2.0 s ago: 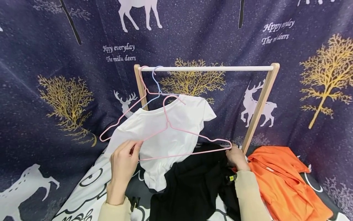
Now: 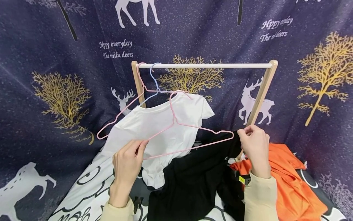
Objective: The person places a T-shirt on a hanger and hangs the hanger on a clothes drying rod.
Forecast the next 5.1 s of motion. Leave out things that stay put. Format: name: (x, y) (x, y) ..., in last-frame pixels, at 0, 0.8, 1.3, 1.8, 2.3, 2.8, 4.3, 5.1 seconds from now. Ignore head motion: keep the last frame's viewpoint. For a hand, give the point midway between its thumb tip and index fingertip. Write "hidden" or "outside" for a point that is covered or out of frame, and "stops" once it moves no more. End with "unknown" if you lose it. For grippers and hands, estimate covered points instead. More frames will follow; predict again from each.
pink wire hanger: (175, 127) (179, 134) (187, 139) (188, 140) (187, 132) (190, 129) (188, 131) (193, 131)
left hand: (145, 144) (149, 146) (157, 149) (159, 155) (157, 150) (159, 148) (158, 147) (164, 148)
right hand: (243, 132) (247, 133) (246, 132) (247, 133) (244, 133) (243, 128) (226, 134) (215, 132)

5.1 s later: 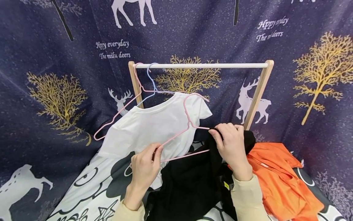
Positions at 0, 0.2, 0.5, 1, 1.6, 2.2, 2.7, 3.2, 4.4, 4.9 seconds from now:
pink wire hanger: (190, 131) (193, 132) (196, 135) (201, 138) (209, 135) (214, 132) (227, 129) (239, 127) (230, 131) (218, 134)
black T-shirt: (196, 180) (197, 180) (199, 178) (200, 179) (202, 178) (206, 173) (208, 171) (204, 168) (202, 167) (201, 170)
left hand: (162, 148) (165, 149) (168, 149) (172, 150) (187, 166) (206, 187) (195, 177) (174, 158) (158, 151) (164, 150)
right hand: (212, 132) (208, 132) (202, 134) (201, 138) (208, 136) (213, 134) (226, 131) (236, 127) (225, 132) (215, 137)

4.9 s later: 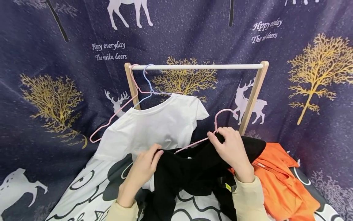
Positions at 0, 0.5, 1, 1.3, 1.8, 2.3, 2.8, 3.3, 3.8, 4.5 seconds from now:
pink wire hanger: (215, 135) (204, 136) (197, 139) (193, 141) (184, 147) (181, 146) (178, 142) (181, 136) (181, 133) (184, 133)
black T-shirt: (199, 171) (196, 173) (194, 174) (192, 175) (187, 175) (185, 175) (185, 174) (184, 171) stops
left hand: (161, 152) (166, 149) (173, 153) (174, 155) (174, 156) (167, 153) (160, 151) (155, 148) (153, 149) (152, 157)
right hand: (212, 138) (203, 141) (196, 143) (194, 146) (185, 151) (187, 148) (199, 145) (207, 141) (213, 141) (213, 138)

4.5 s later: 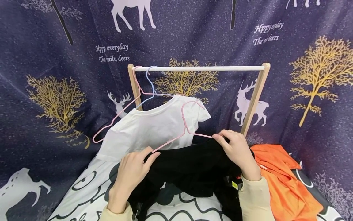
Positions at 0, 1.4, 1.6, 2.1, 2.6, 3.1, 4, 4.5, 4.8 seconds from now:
pink wire hanger: (186, 134) (172, 126) (171, 125) (164, 119) (162, 95) (166, 80) (171, 94) stops
black T-shirt: (186, 170) (185, 162) (185, 162) (183, 156) (176, 145) (178, 134) (177, 144) stops
left hand: (154, 158) (144, 151) (143, 150) (140, 144) (134, 119) (140, 101) (147, 112) (148, 115) (148, 115)
right hand: (215, 139) (246, 125) stops

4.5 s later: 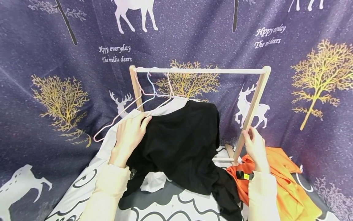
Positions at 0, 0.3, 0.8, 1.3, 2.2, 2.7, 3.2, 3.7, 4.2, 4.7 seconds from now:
pink wire hanger: (141, 97) (141, 97) (141, 97) (142, 97) (137, 94) (124, 97) (109, 107) (98, 114) (88, 116) (76, 118)
left hand: (149, 116) (148, 116) (129, 108) (114, 112) (106, 119) (97, 128) (92, 145) (84, 153) (75, 158) (67, 157)
right hand: (246, 129) (246, 129) (246, 129) (246, 129) (245, 129) (245, 129) (245, 129) (245, 130) (250, 134) (257, 134)

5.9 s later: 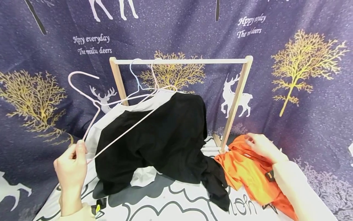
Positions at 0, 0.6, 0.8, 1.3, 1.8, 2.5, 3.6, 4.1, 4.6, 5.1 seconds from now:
pink wire hanger: (101, 110) (128, 114) (130, 115) (138, 117) (142, 117) (150, 119) (171, 121) (177, 122) (178, 121) (180, 125)
orange T-shirt: (252, 170) (243, 168) (241, 167) (242, 168) (250, 172) (256, 163) (245, 164) (237, 163) (238, 165) (235, 171)
left hand: (80, 149) (97, 149) (98, 150) (105, 149) (110, 149) (119, 148) (141, 148) (149, 150) stops
right hand: (245, 139) (229, 146) (230, 148) (233, 146) (239, 135) (259, 114) (240, 114) (231, 121) (227, 123) (226, 125)

